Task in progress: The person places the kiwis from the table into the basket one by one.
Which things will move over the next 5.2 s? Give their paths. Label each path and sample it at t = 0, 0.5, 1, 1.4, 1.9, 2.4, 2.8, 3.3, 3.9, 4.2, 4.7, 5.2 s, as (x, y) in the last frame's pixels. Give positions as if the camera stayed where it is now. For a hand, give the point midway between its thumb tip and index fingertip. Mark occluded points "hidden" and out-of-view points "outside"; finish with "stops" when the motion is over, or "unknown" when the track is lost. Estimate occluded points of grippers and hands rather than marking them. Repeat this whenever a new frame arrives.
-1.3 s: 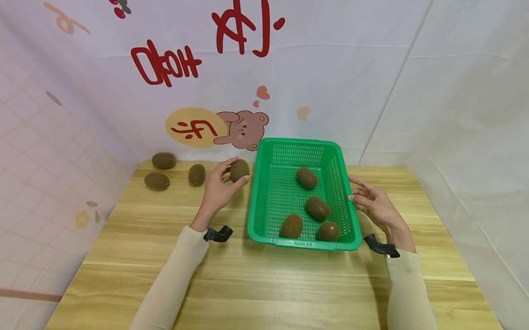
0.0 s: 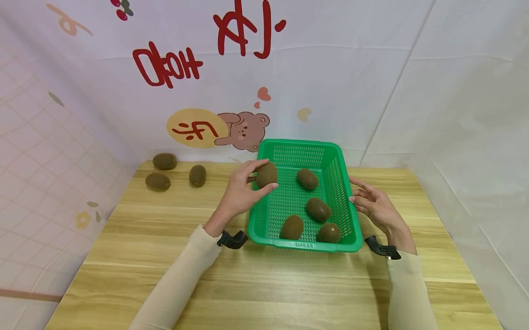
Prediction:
brown kiwi: (267, 176) (305, 205) stops
left hand: (274, 174) (277, 174) (265, 168) (257, 168) (246, 168) (232, 168) (220, 168) (206, 167) (197, 172) (197, 172) (202, 171) (209, 171)

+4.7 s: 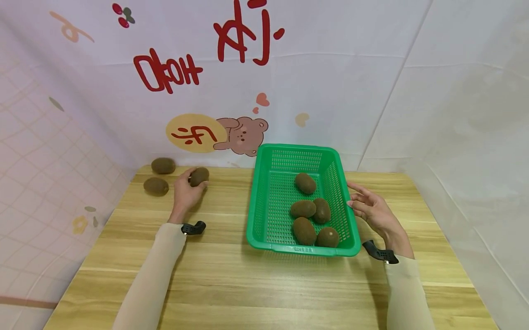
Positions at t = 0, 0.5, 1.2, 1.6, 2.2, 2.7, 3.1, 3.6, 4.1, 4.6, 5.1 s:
brown kiwi: (198, 176) (206, 177) (218, 174) (225, 173) (241, 173) (254, 175) (264, 178) (278, 194) stops
left hand: (201, 174) (207, 175) (220, 173) (227, 171) (242, 173) (255, 176) (263, 177) (267, 177) (257, 172) (246, 168) (236, 167)

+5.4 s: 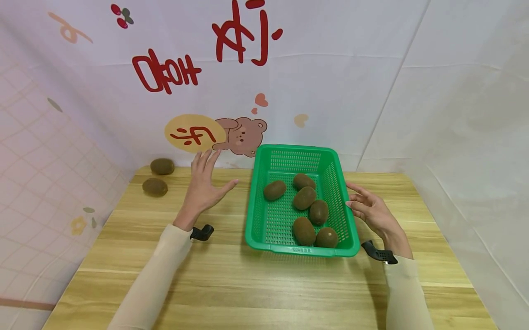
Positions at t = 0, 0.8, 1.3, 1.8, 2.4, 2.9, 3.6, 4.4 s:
brown kiwi: (155, 187) (155, 187) (155, 187) (155, 187) (156, 187) (160, 187) (175, 185) (197, 182)
left hand: (229, 166) (202, 166) (182, 168) (164, 172) (155, 182) (159, 183) (176, 182) (198, 178)

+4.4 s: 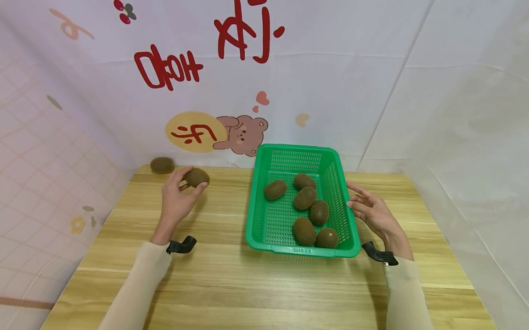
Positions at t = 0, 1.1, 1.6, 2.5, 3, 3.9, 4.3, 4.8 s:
brown kiwi: (197, 178) (237, 175) (260, 183) (276, 207) stops
left hand: (198, 176) (239, 175) (263, 183) (261, 181) (243, 169) (204, 160) (188, 158) (167, 159)

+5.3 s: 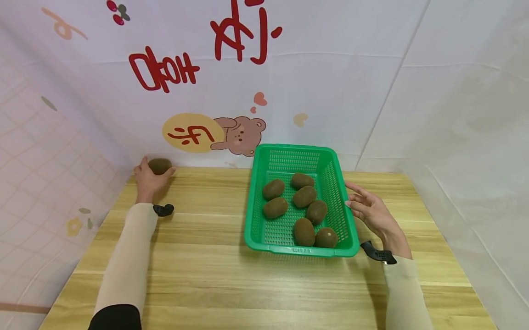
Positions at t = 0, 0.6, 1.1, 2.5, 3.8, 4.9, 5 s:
brown kiwi: (160, 166) (161, 164) (158, 165) (176, 170) (211, 172) (247, 183) (251, 186)
left hand: (158, 162) (158, 161) (155, 162) (175, 166) (213, 171) (250, 184) (254, 186)

